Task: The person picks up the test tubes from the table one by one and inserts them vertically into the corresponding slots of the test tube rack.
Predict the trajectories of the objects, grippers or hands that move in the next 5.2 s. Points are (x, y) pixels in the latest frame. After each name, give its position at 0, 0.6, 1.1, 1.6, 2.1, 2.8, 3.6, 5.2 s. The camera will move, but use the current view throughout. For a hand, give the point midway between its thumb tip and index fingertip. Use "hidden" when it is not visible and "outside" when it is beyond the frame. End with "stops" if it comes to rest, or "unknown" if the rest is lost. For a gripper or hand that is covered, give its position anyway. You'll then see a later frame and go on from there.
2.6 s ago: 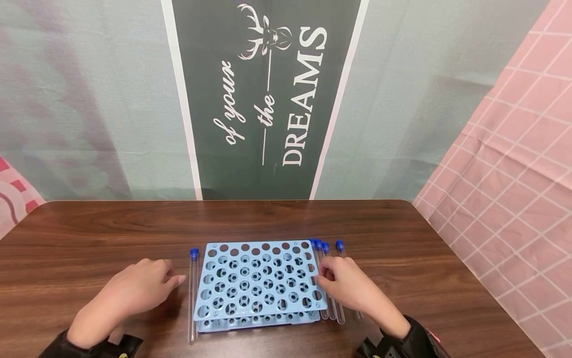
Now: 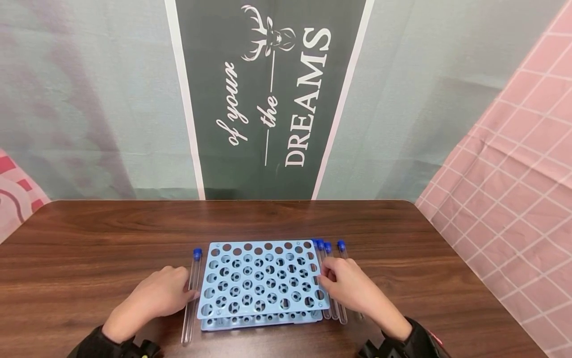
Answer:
clear test tube with blue cap: (191, 295) (190, 296) (194, 297) (195, 297) (190, 297) (189, 298) (185, 298) (180, 270)
left hand: (192, 299) (191, 299) (191, 303) (191, 305) (192, 304) (192, 304) (187, 303) (179, 278)

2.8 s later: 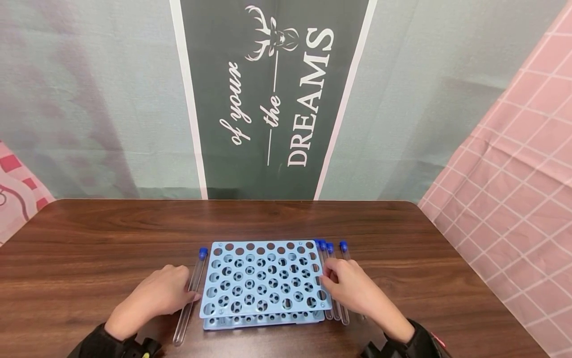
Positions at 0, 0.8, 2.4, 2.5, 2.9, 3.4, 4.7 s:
clear test tube with blue cap: (191, 295) (188, 295) (182, 268) (182, 267) (186, 265) (188, 261) (202, 235)
left hand: (194, 301) (189, 300) (182, 276) (182, 275) (186, 273) (189, 271) (202, 244)

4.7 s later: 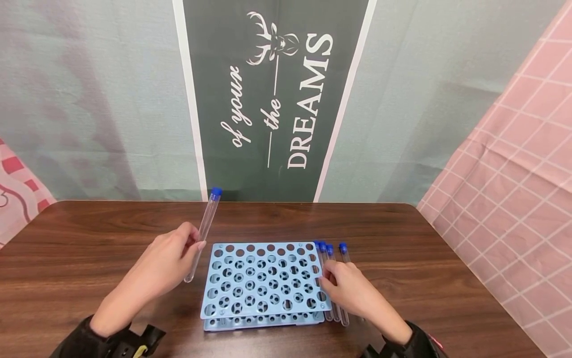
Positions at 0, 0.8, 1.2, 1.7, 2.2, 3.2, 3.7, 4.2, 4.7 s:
clear test tube with blue cap: (203, 236) (207, 223) (207, 222) (211, 223) (214, 229) (217, 239) stops
left hand: (203, 245) (209, 229) (211, 231) (215, 232) (219, 236) (220, 243) (220, 247) stops

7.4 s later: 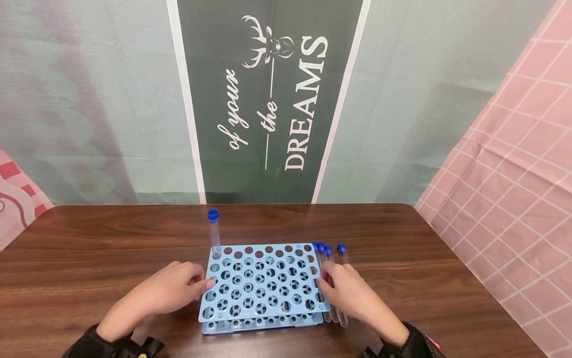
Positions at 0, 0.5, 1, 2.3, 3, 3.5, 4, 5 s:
right hand: (327, 286) (326, 286) (327, 286) (338, 280) (350, 279) (356, 280) (358, 280) (358, 287)

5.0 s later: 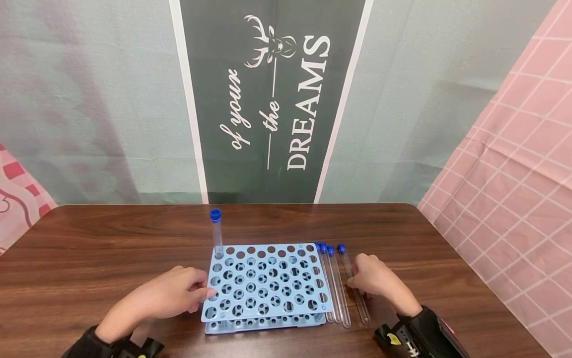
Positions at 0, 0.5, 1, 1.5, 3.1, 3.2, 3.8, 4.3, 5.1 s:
clear test tube with blue cap: (353, 283) (353, 284) (353, 283) (352, 280) (347, 275) (347, 275) (345, 275) stops
right hand: (361, 287) (361, 287) (361, 286) (361, 285) (353, 277) stops

